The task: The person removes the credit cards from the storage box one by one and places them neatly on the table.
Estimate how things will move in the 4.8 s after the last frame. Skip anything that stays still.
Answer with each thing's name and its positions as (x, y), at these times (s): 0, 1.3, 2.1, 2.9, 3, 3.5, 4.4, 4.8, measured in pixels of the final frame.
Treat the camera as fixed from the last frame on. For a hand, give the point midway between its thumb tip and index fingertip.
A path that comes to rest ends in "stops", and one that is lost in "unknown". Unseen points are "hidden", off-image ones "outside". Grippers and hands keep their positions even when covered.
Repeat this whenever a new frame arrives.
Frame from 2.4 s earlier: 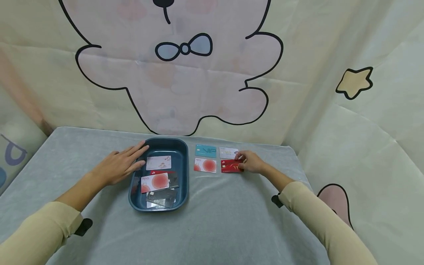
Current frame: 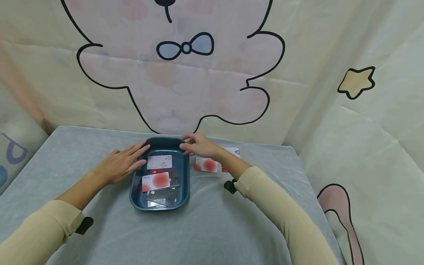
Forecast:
pale pink patterned card: (160, 162) (160, 162) (156, 161) (155, 163) (155, 163) (153, 164) (151, 166) (160, 157)
right hand: (183, 143) (166, 149) (163, 150) (159, 154) (158, 155) (155, 159) (159, 164) (167, 154)

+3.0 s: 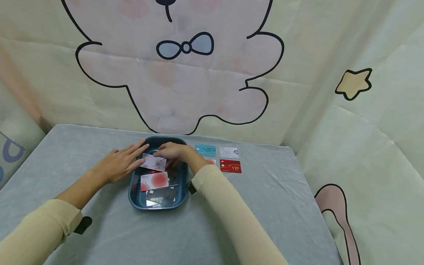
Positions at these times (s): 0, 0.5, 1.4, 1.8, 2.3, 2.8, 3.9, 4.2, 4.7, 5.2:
pale pink patterned card: (154, 163) (151, 163) (150, 165) (159, 156) (164, 151) (187, 153) (210, 175) (208, 179) stops
right hand: (157, 154) (154, 158) (158, 163) (166, 153) (172, 147) (191, 147) (214, 170) (212, 173) stops

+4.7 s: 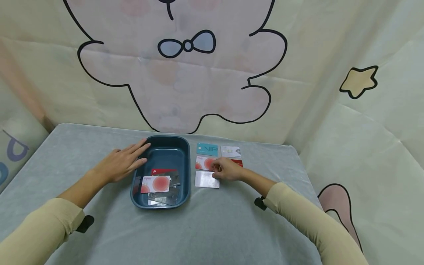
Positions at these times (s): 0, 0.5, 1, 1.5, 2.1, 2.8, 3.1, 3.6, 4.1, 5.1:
right hand: (213, 175) (212, 175) (215, 165) (196, 150) (170, 165) (161, 173) (158, 173) (160, 171) (160, 171) (163, 176)

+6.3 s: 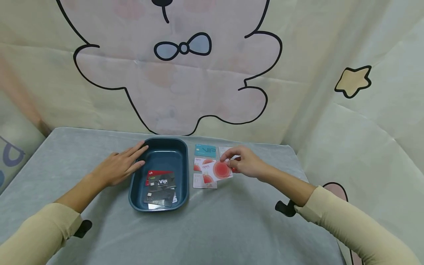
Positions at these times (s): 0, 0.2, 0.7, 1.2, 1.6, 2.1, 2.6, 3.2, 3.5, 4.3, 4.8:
white card with red circles: (217, 172) (225, 173) (232, 180) stops
right hand: (226, 164) (234, 166) (240, 173) (241, 177) (238, 181) (238, 180) (235, 173) (195, 154) (174, 163) (164, 168) (162, 170)

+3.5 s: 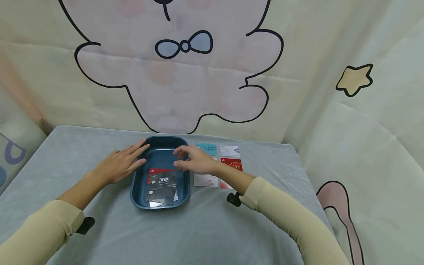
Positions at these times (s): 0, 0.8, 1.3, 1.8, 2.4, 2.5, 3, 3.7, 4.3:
black VIP card: (163, 180) (163, 180) (163, 180) (157, 180) (155, 179) (154, 178) (154, 178) (153, 178) (160, 178)
right hand: (175, 161) (166, 166) (163, 168) (159, 167) (157, 166) (156, 166) (157, 165) (160, 170) (165, 170)

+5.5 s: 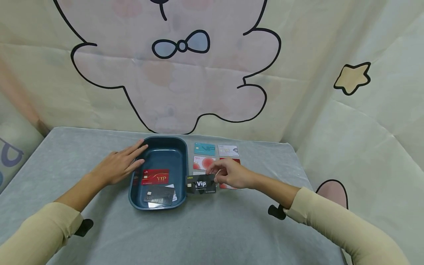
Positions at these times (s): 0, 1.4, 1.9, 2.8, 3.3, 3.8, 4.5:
black VIP card: (201, 184) (205, 199) stops
right hand: (213, 178) (214, 196) (214, 188) (178, 153) (163, 163) (159, 164) (156, 165)

